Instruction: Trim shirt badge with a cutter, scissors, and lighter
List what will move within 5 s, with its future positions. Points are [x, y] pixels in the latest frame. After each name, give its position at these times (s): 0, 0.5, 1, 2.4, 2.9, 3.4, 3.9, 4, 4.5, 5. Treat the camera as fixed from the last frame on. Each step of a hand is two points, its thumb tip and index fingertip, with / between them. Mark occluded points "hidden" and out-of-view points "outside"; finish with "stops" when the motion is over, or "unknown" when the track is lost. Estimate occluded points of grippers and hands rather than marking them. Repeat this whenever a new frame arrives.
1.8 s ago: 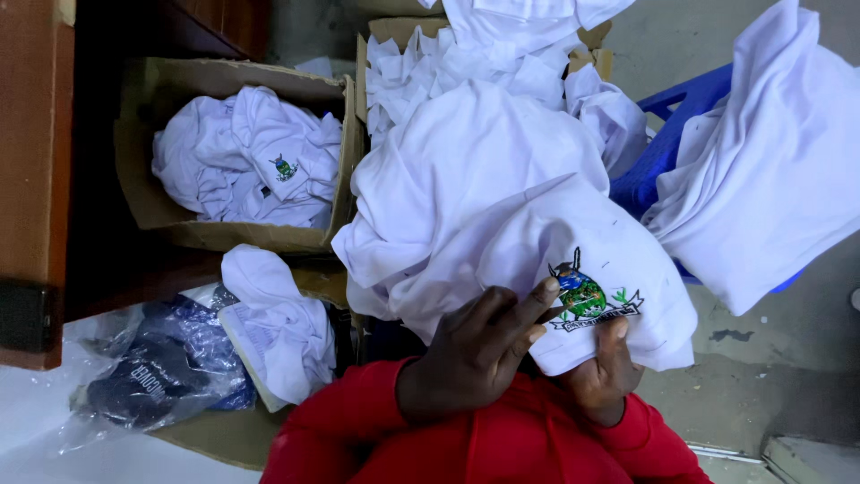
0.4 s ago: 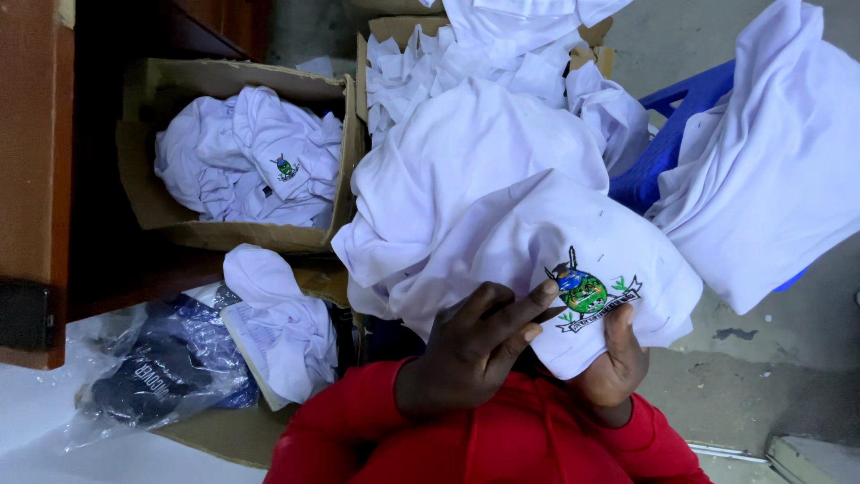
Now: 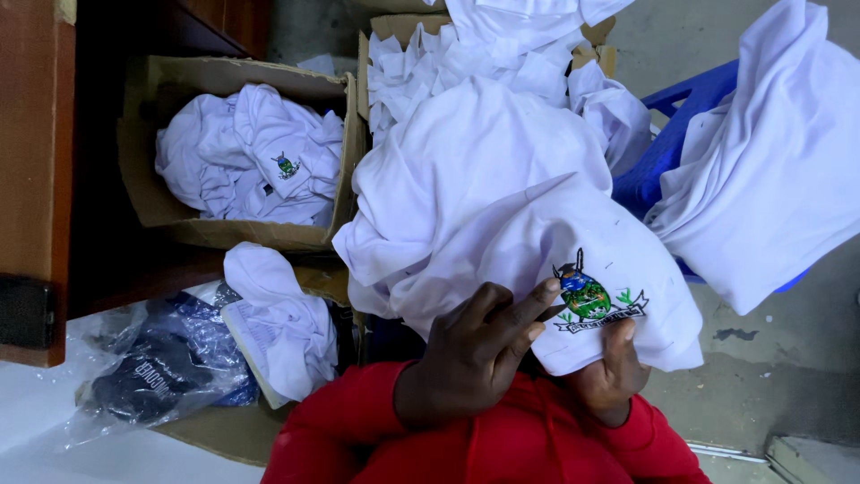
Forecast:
small thread cutter snips: [537, 316] [538, 309] [539, 311] [477, 315] [509, 290] [523, 288] [521, 284] [522, 286] [531, 303] [537, 302]
left hand: [537, 327]/[551, 284] [536, 322]/[548, 279] [541, 324]/[552, 282] [510, 326]/[536, 326] [530, 312]/[534, 244] [523, 295]/[546, 270] [516, 295]/[543, 269] [514, 295]/[540, 270] [522, 303]/[553, 280] [517, 306]/[549, 282]
right hand: [630, 311]/[594, 268] [631, 304]/[593, 258] [632, 311]/[598, 263] [643, 280]/[594, 242] [631, 279]/[582, 238] [640, 273]/[594, 234] [639, 271]/[587, 243] [635, 274]/[586, 247] [606, 300]/[611, 259] [600, 300]/[605, 254]

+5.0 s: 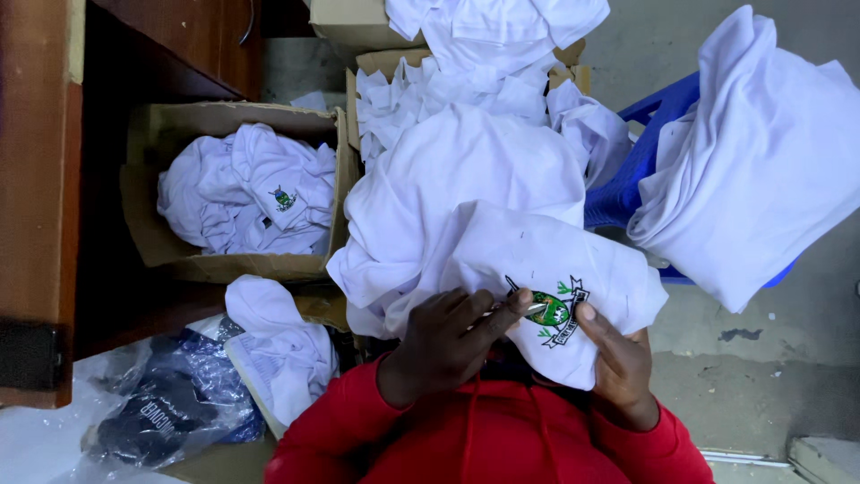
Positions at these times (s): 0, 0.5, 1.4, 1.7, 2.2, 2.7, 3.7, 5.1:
small thread cutter snips: [519, 313] [515, 317] [511, 316] [513, 319] [501, 321] [503, 323] [504, 320] [504, 314]
left hand: [501, 318]/[528, 293] [492, 318]/[528, 302] [486, 321]/[520, 306] [506, 328]/[520, 306] [509, 338]/[516, 305] [513, 339]/[516, 301] [509, 342]/[518, 306] [508, 322]/[514, 299]
right hand: [583, 308]/[586, 263] [583, 307]/[594, 258] [590, 305]/[595, 257] [589, 308]/[604, 258] [592, 306]/[573, 262] [594, 308]/[583, 264] [595, 308]/[566, 263] [584, 306]/[567, 264]

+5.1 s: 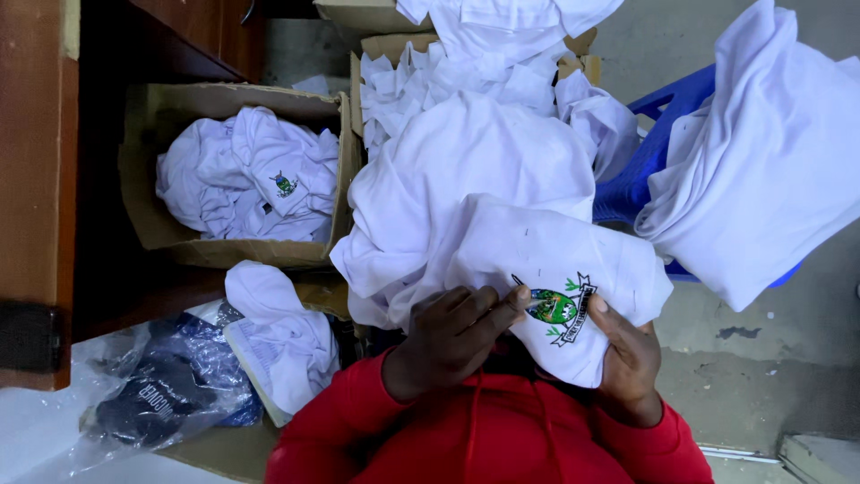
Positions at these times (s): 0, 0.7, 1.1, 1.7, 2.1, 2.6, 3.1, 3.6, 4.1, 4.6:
white shirt with embroidered badge: [527, 249] [527, 251] [526, 254] [526, 257] [527, 257] [524, 258] [527, 258] [527, 253] [526, 250] [504, 252]
small thread cutter snips: [513, 309] [514, 309] [512, 317] [509, 317] [511, 320] [512, 325] [513, 323] [513, 307] [515, 302] [415, 202]
left hand: [517, 317]/[525, 295] [517, 316]/[525, 288] [515, 329]/[524, 298] [504, 332]/[524, 299] [504, 334]/[526, 299] [508, 337]/[525, 304] [511, 335]/[525, 304] [513, 324]/[529, 284] [523, 313]/[528, 288] [451, 218]/[455, 194]
right hand: [594, 303]/[577, 260] [596, 302]/[587, 257] [598, 308]/[572, 266] [600, 321]/[596, 282] [601, 315]/[586, 266] [597, 314]/[577, 265] [600, 315]/[587, 269] [594, 313]/[592, 281] [616, 286]/[583, 253] [593, 240]/[540, 237]

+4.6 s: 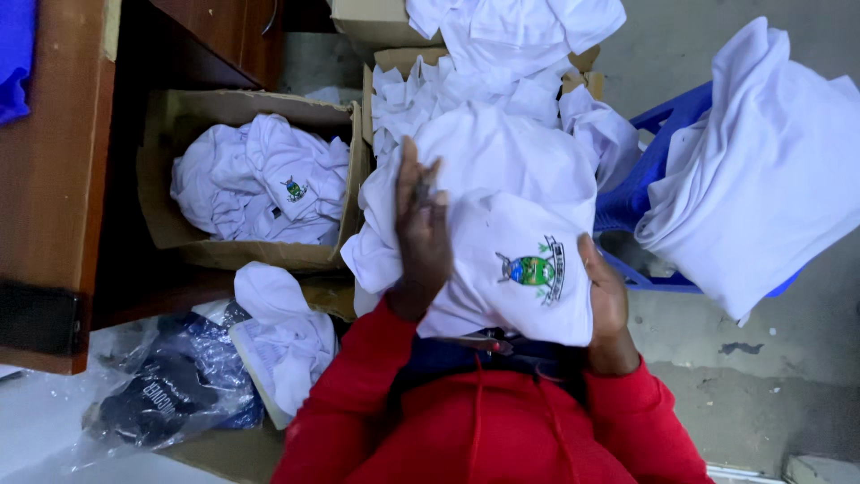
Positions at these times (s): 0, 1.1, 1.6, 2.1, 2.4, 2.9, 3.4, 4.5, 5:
white shirt with embroidered badge: [508, 242] [512, 229] [503, 226] [514, 223] [507, 225] [512, 223] stops
small thread cutter snips: [423, 195] [478, 301] [482, 302] hidden hidden hidden hidden hidden hidden
blue lighter: hidden hidden hidden [478, 319] [517, 269] [516, 266] [505, 257] [504, 257] [510, 261]
left hand: [457, 207]/[462, 186] [478, 341]/[488, 329] [484, 351]/[488, 356] [469, 308]/[493, 312] [511, 287]/[529, 260] [512, 254]/[529, 272] [506, 274]/[517, 265] [504, 236]/[506, 280] [508, 236]/[506, 285]
right hand: [593, 230]/[542, 228] [577, 238]/[605, 199] [584, 239]/[592, 199] [590, 277]/[589, 210] [577, 284]/[565, 215] [575, 283]/[564, 227] [570, 282]/[561, 236] [551, 298]/[544, 263] [538, 286]/[535, 253]

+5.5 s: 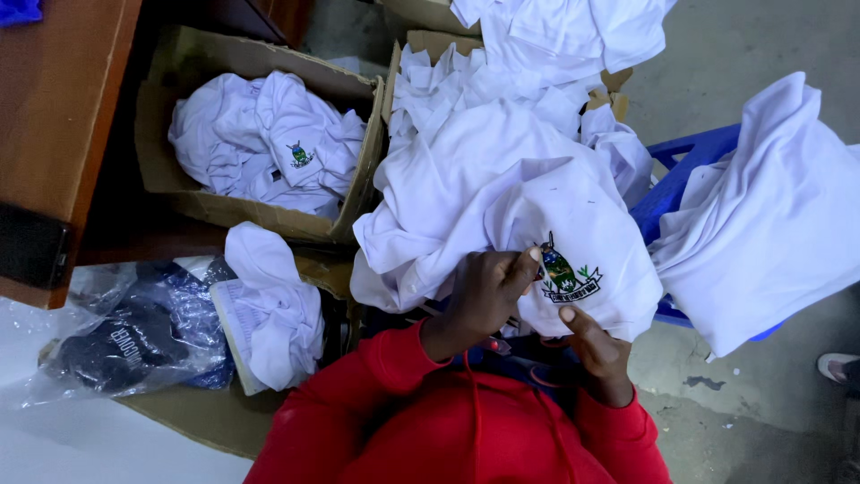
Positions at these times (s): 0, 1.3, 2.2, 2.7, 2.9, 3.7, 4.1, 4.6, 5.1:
blue lighter: [533, 269] [531, 254] hidden hidden hidden [556, 277] [489, 186] [530, 263] hidden
left hand: [538, 245]/[522, 293] [529, 224]/[511, 274] [559, 250]/[531, 289] [569, 257]/[536, 296] [566, 270]/[531, 308] [569, 296]/[551, 314] [512, 195]/[526, 201] [532, 241]/[507, 283] [533, 241]/[514, 275]
right hand: [563, 301]/[561, 265] [555, 305]/[568, 263] [569, 303]/[575, 265] [570, 307]/[574, 270] [593, 293]/[583, 272] [602, 302]/[581, 265] [613, 273]/[583, 237] [619, 291]/[598, 247] [584, 314]/[582, 273]

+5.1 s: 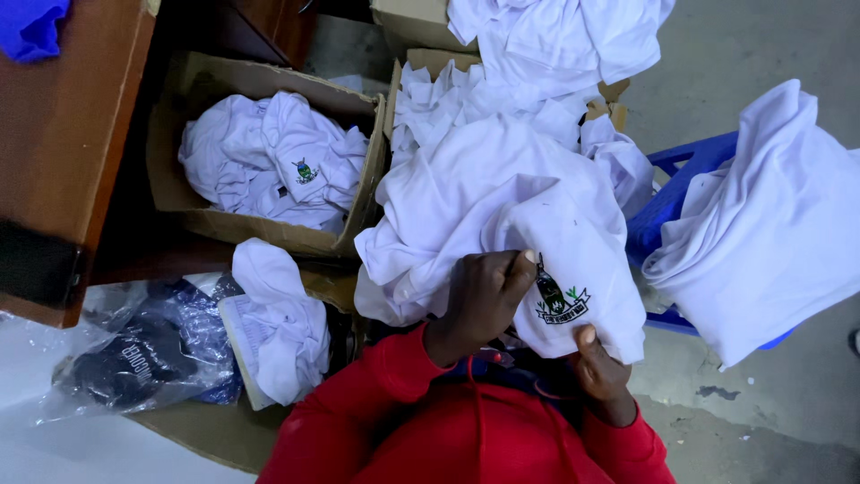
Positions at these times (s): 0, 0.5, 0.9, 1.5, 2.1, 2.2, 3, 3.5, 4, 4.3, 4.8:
blue lighter: hidden hidden hidden [528, 274] [511, 346] [511, 340] hidden hidden hidden hidden hidden
large scissors with black and red handles: [500, 356] [500, 356] [500, 356] [500, 356] [500, 356] [500, 356] [492, 359] [495, 337] [621, 332] [558, 328] [551, 298]
left hand: [530, 253]/[513, 287] [531, 260]/[512, 289] [549, 278]/[528, 305] [530, 281]/[540, 276] [512, 348]/[520, 334] [514, 352]/[515, 336] [485, 367]/[477, 353] [501, 329]/[507, 333] [541, 370]/[538, 351] [547, 398]/[550, 381] [551, 385]/[583, 357]
right hand: [586, 325]/[583, 283] [590, 326]/[599, 290] [591, 324]/[591, 289] [571, 321]/[575, 276] [624, 278]/[641, 240] [611, 270]/[632, 234] [638, 263]/[614, 317] [602, 357]/[574, 332] [588, 314]/[594, 294] [566, 347]/[543, 290] [632, 285]/[630, 267]

